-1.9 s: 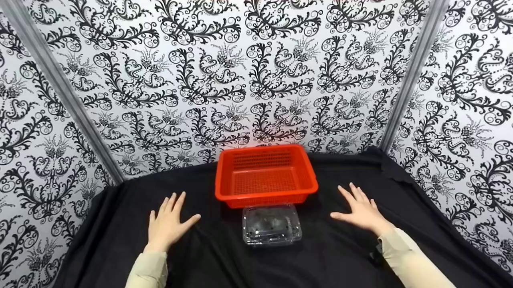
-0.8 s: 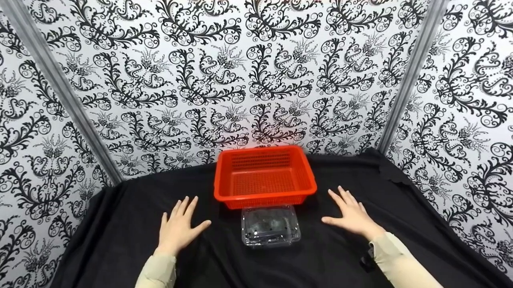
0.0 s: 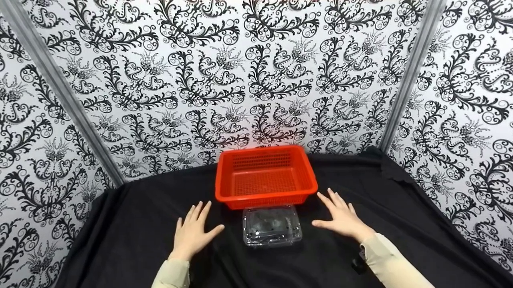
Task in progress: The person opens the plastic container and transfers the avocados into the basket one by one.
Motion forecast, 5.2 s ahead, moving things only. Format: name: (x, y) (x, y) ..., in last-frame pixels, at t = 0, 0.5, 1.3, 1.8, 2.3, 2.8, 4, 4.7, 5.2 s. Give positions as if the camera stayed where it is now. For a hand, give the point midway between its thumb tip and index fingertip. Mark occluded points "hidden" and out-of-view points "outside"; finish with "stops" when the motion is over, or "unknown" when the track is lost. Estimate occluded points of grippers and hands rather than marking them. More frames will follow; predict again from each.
left hand: (218, 215) (227, 220) (247, 227) (257, 231) (260, 231) (262, 231) (255, 232) (252, 236) (254, 237)
right hand: (317, 210) (310, 212) (296, 221) unknown

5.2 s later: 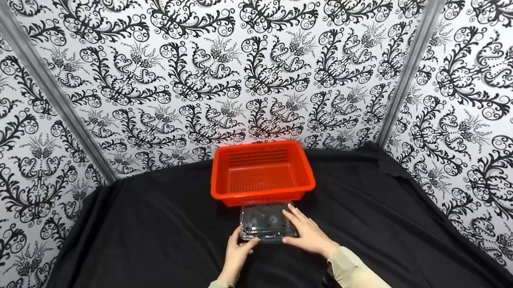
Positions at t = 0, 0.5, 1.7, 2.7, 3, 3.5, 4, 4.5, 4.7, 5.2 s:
right hand: (285, 228) (285, 227) (282, 226) (280, 226) (280, 226) (275, 226) (269, 225) (265, 226) stops

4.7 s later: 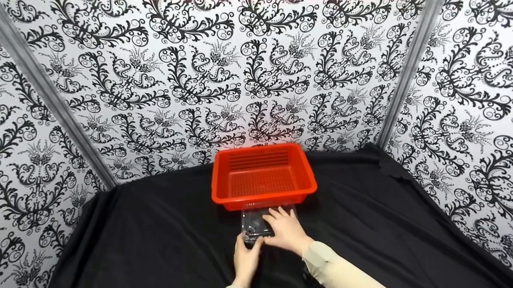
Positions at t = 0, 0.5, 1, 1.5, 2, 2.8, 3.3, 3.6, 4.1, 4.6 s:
right hand: (265, 229) (263, 230) (261, 231) (260, 230) (261, 230) (261, 228) (261, 225) (261, 224) (270, 228) (284, 226)

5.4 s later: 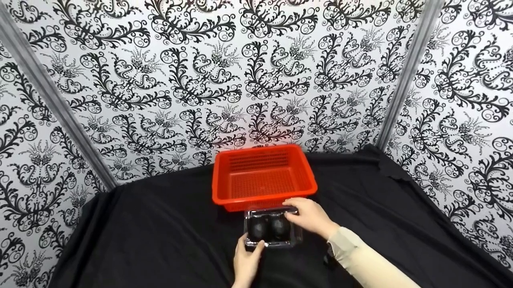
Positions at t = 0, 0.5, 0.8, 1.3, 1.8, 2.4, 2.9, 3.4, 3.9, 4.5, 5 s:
clear plastic clamshell container: (273, 226) (274, 225) (274, 224) (273, 224) (274, 224) (274, 225) (274, 226) (275, 226) (277, 227) (280, 228) (283, 228)
right hand: (286, 211) (289, 204) (291, 203) (292, 201) (293, 199) (293, 196) (293, 195) (296, 195) (303, 195) (310, 197) (316, 201)

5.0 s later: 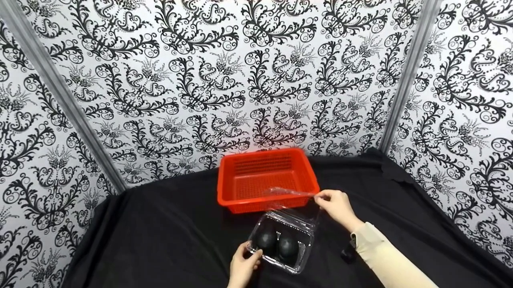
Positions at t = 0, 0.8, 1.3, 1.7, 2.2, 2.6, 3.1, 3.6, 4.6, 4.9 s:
clear plastic clamshell container: (285, 229) (291, 231) (292, 233) (292, 234) (294, 236) (293, 238) (291, 240) (286, 241) (282, 238) (282, 238)
left hand: (259, 249) (258, 248) (257, 247) (256, 247) (254, 245) (252, 242) (251, 238) (247, 233) stops
right hand: (317, 202) (327, 210) (332, 216) (336, 221) (338, 231) (339, 236) (337, 245) (330, 252) (326, 255) (327, 255)

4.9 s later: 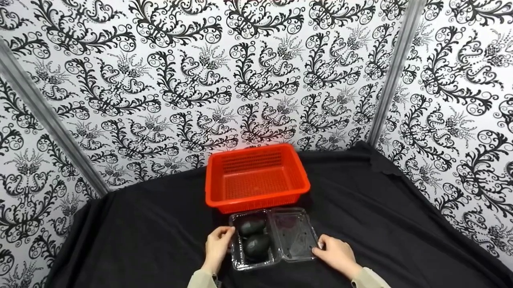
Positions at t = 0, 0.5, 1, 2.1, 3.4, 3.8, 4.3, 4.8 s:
left hand: (235, 231) (236, 241) (237, 250) (239, 258) stops
right hand: (319, 252) (319, 252) (320, 251) (324, 250) (274, 229) (261, 240) (258, 245) (256, 248)

